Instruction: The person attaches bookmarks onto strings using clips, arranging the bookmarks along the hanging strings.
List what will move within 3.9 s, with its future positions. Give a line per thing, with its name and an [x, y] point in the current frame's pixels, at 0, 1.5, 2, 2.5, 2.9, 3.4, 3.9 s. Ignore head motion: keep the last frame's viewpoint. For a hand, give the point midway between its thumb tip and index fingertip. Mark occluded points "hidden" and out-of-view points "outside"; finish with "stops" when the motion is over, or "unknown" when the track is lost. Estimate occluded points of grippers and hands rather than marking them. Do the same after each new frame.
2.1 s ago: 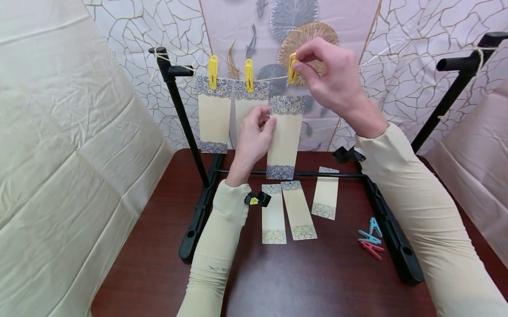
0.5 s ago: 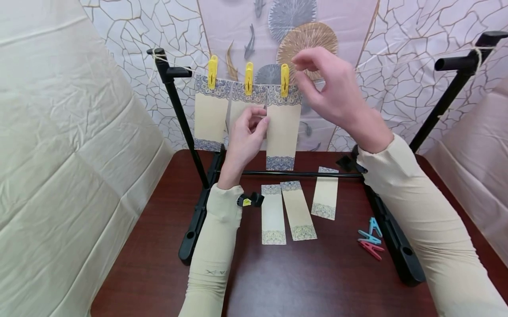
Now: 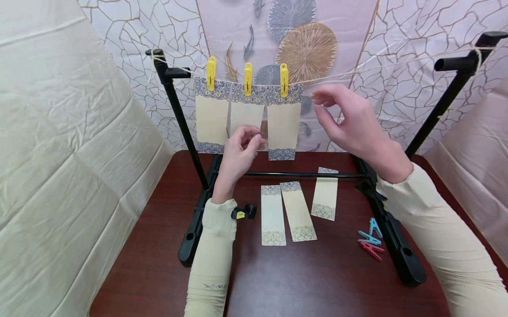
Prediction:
left hand: [266, 135] [273, 177] [274, 180] [276, 182] [275, 187] [273, 191] [270, 188]
right hand: [318, 101] [343, 193] [347, 215] [360, 241] [364, 246] [365, 251] [360, 240]

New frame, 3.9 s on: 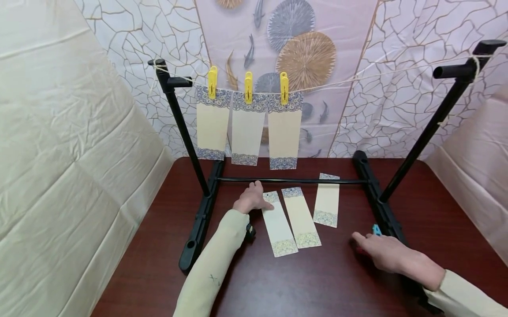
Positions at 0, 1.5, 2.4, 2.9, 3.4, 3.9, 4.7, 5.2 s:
white bookmark with patterned ends: [279, 224] [278, 220] [282, 210] [290, 197] [303, 185] [313, 178] [320, 160] [326, 151]
red clothespin: hidden [355, 219] [352, 190] [354, 168] [353, 153] [353, 114] [347, 82] [335, 78]
left hand: [271, 194] [271, 186] [281, 179] [289, 165] [302, 152] [312, 141] [316, 122] [324, 113]
right hand: [363, 247] [357, 222] [355, 194] [358, 172] [359, 151] [360, 114] [351, 74] [340, 64]

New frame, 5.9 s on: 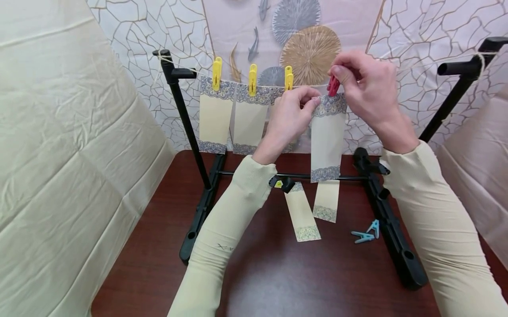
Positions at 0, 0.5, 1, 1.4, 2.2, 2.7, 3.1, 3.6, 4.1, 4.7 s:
white bookmark with patterned ends: [328, 139] [327, 134] [327, 124] stops
left hand: [325, 99] [325, 94] [325, 95] [320, 103] [301, 138] [297, 163] [296, 173] [299, 178] [297, 182] [294, 189]
right hand: [336, 68] [333, 74] [334, 76] [350, 86] [357, 151] [355, 178] [349, 198] [352, 218] [354, 225] [360, 234]

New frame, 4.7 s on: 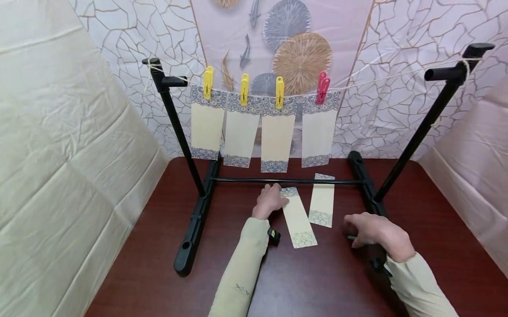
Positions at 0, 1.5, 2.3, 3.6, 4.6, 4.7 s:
cream bookmark with patterned ends: [298, 217] [306, 221] [317, 222] [331, 182] [346, 157] [346, 155]
light blue clothespin: [352, 237] hidden [353, 204] [371, 168] [380, 114] [380, 105]
left hand: [289, 193] [293, 191] [311, 185] [329, 157] [342, 129] [344, 126]
right hand: [354, 237] [352, 228] [354, 205] [379, 162] [394, 103] [395, 94]

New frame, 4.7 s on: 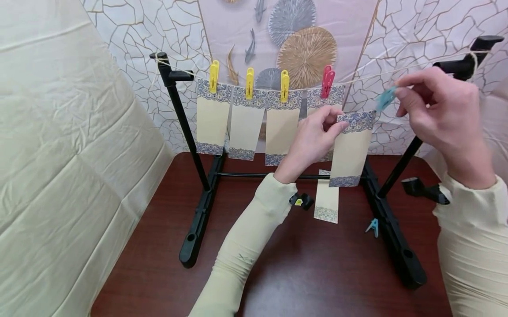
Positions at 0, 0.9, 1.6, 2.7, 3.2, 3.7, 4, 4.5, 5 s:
cream bookmark with patterned ends: [351, 150] [363, 136] [363, 130] [359, 124] stops
light blue clothespin: [386, 100] [377, 70] [370, 83] [368, 78] stops
left hand: [348, 121] [357, 101] [358, 94] [346, 122] [337, 150] [332, 170] [329, 175] [329, 186] [336, 199]
right hand: [401, 88] [389, 58] [376, 72] [381, 109] [375, 144] [363, 173] [359, 190] [362, 216] [369, 223]

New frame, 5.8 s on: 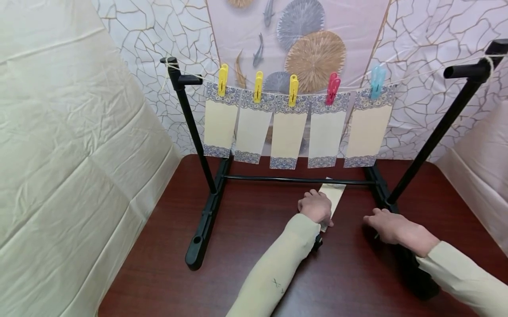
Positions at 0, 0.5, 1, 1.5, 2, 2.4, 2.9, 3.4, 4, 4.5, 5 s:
cream bookmark with patterned ends: [331, 201] [330, 204] [336, 209] [336, 210] [347, 201] [351, 196] [362, 184] [375, 168] [386, 147] [396, 131] [406, 127]
light blue clothespin: hidden hidden hidden [368, 231] [373, 205] [384, 186] [397, 164] [418, 138] [431, 94] [434, 62] [432, 55]
left hand: [330, 209] [320, 212] [320, 204] [322, 206] [326, 201] [332, 197] [340, 192] [351, 187] [367, 170] [374, 157] [388, 157]
right hand: [378, 229] [378, 236] [373, 238] [369, 235] [374, 210] [384, 192] [400, 168] [418, 141] [431, 93] [437, 55] [433, 48]

